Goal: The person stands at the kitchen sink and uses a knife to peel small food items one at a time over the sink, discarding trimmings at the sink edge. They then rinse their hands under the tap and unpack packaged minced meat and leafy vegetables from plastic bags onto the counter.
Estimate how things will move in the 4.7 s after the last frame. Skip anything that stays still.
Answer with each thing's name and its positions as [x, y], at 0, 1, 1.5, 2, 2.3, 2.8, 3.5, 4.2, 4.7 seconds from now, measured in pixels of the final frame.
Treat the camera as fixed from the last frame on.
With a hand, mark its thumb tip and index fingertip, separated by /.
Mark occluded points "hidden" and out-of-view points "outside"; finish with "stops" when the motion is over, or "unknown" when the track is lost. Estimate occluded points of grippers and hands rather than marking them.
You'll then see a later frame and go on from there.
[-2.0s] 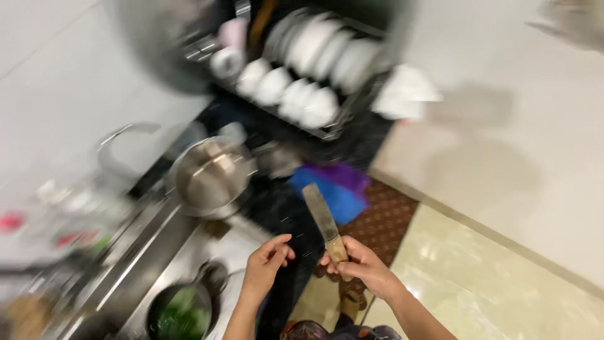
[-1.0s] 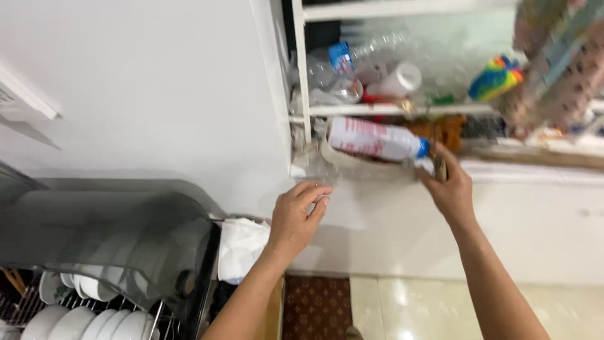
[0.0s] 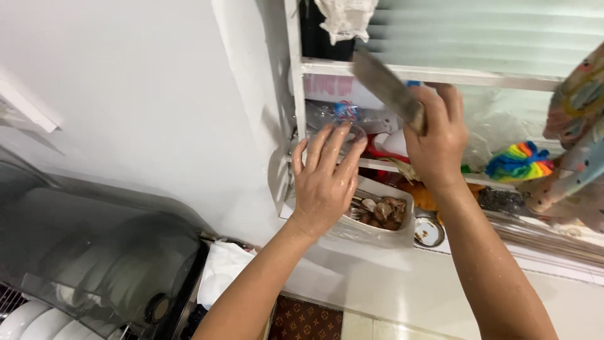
wooden-handled knife: [394, 97] [418, 184] [417, 215] [420, 213] [415, 224] [415, 244] [438, 231] outside outside
white plastic bottle with blue cap: [361, 90] [331, 73] [331, 73] [331, 73] [331, 73] [331, 73] [331, 73] hidden hidden
handful of small shallots: [376, 210] [376, 210] [376, 210] [366, 210] [370, 203] [406, 224] [367, 210] outside outside
left hand: [354, 165]/[363, 143] [346, 196]/[348, 197] [324, 191]/[324, 191] [349, 201]/[342, 195] [350, 191]/[348, 197] [381, 220]/[388, 222] [370, 219]/[373, 206] outside outside
right hand: [408, 110]/[417, 90] [410, 194]/[411, 172] [422, 239]/[423, 217] [427, 240]/[427, 218] [423, 248]/[423, 225] [421, 266]/[415, 238] [432, 254]/[430, 224] outside outside

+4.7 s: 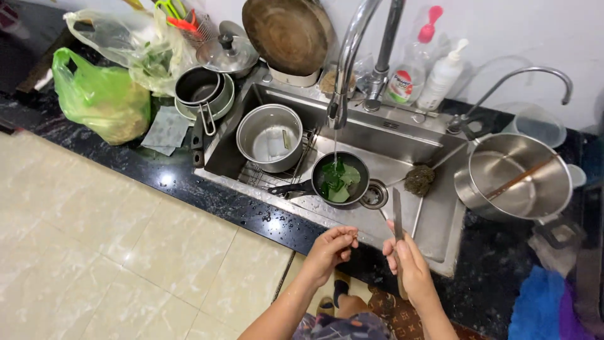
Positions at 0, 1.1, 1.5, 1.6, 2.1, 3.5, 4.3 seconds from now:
wooden-handled knife: [399, 241] [350, 192] [356, 189] [357, 190] [358, 189] [362, 186] [360, 192]
handful of small shallots: [351, 238] [348, 171] [359, 170] [361, 170] [364, 171] [364, 167] [366, 171]
left hand: [347, 235]/[354, 232] [350, 176]/[352, 175] [357, 171]/[363, 170] [358, 171]/[364, 171] [361, 172]/[367, 172] stops
right hand: [399, 245]/[390, 226] [347, 183]/[356, 175] [360, 180]/[364, 175] [360, 181]/[366, 175] [360, 178]/[367, 175] [366, 177]/[368, 171] [363, 179]/[371, 176]

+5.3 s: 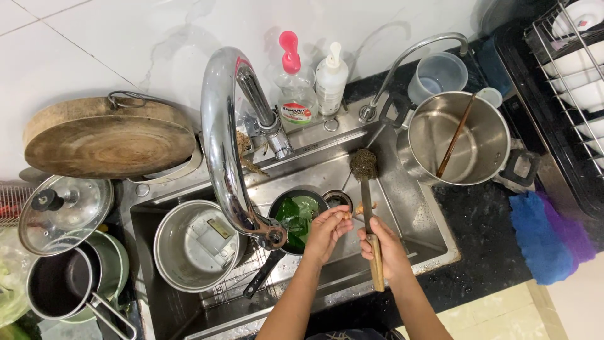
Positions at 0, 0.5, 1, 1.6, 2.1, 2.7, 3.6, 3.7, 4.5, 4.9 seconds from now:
wooden-handled knife: [371, 232] [367, 240] [361, 243] [349, 247] [355, 244] stops
handful of small shallots: [347, 215] [348, 215] [344, 220] [332, 225] [334, 225] [337, 222] [338, 221] stops
left hand: [341, 214]/[346, 209] [342, 214]/[347, 209] [332, 213]/[337, 208] [328, 216]/[330, 221] [329, 221]/[338, 217] [332, 220]/[337, 217] [333, 219]/[337, 214] stops
right hand: [373, 220]/[363, 219] [366, 228]/[362, 211] [362, 230]/[351, 224] [343, 238]/[338, 222] [351, 234]/[343, 221] [354, 236]/[343, 225] [352, 238]/[345, 221] [354, 236]/[344, 222] stops

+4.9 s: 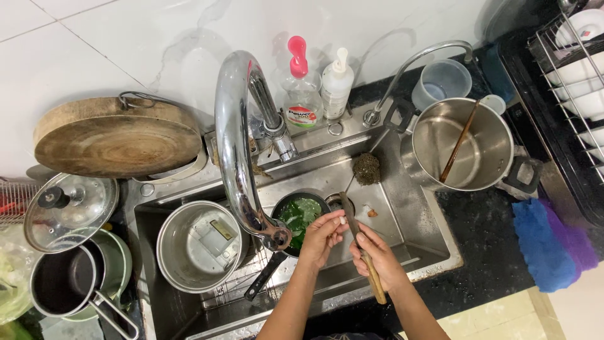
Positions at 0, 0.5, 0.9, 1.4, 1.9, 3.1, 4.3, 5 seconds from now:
wooden-handled knife: [361, 247] [357, 247] [356, 247] [360, 242] [375, 245] [364, 247] stops
handful of small shallots: [343, 220] [341, 221] [341, 221] [326, 226] [329, 236] [348, 223] stops
left hand: [337, 219]/[341, 212] [339, 222]/[341, 214] [336, 222]/[341, 216] [322, 220]/[328, 218] [323, 221]/[333, 222] [347, 224]/[348, 217] [344, 220]/[346, 215] [344, 220]/[346, 215]
right hand: [358, 237]/[349, 223] [357, 235]/[348, 220] [355, 236]/[346, 223] [356, 233]/[349, 219] [375, 231]/[368, 221] [365, 237]/[353, 229] [365, 236]/[355, 221] [362, 236]/[352, 223]

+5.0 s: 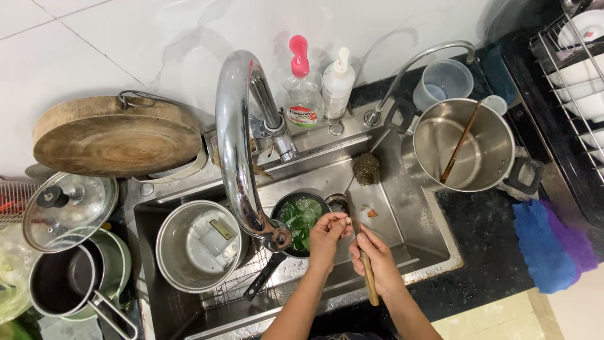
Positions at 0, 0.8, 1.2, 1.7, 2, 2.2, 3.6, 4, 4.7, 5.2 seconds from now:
wooden-handled knife: [361, 247] [356, 245] [365, 244] [362, 246] [360, 247] [361, 246] [373, 244] [358, 255] [385, 243] [384, 234]
handful of small shallots: [346, 221] [344, 220] [340, 221] [344, 220] [343, 220] [342, 220] [301, 238] [338, 227] [351, 226] [349, 223]
left hand: [343, 221]/[345, 216] [341, 222]/[344, 214] [335, 221]/[340, 215] [340, 221]/[344, 214] [341, 220]/[344, 213] [340, 220]/[344, 213] [314, 235]/[315, 231] [339, 233]/[342, 226] [349, 221]/[353, 211] [346, 220]/[351, 216]
right hand: [361, 237]/[351, 224] [357, 236]/[347, 221] [364, 231]/[356, 220] [363, 234]/[349, 227] [359, 237]/[349, 221] [360, 234]/[349, 220] [370, 233]/[363, 219] [354, 246]/[350, 226] [377, 237]/[372, 221] [372, 230]/[368, 225]

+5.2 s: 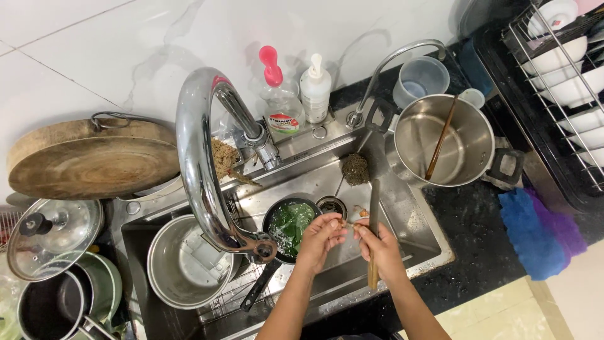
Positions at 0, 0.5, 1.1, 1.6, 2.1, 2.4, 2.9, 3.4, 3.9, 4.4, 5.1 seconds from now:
wooden-handled knife: [374, 233] [363, 237] [351, 244] [352, 244] [351, 244] [351, 244] [363, 243] [358, 243] stops
right hand: [362, 229]/[358, 224] [351, 238]/[352, 219] [345, 246]/[347, 218] [344, 245]/[345, 220] [347, 235]/[346, 222] [355, 231]/[343, 224] [364, 232]/[360, 212] [357, 234]/[344, 224] [357, 231]/[343, 224] [354, 233]/[343, 222] [354, 232]/[344, 219]

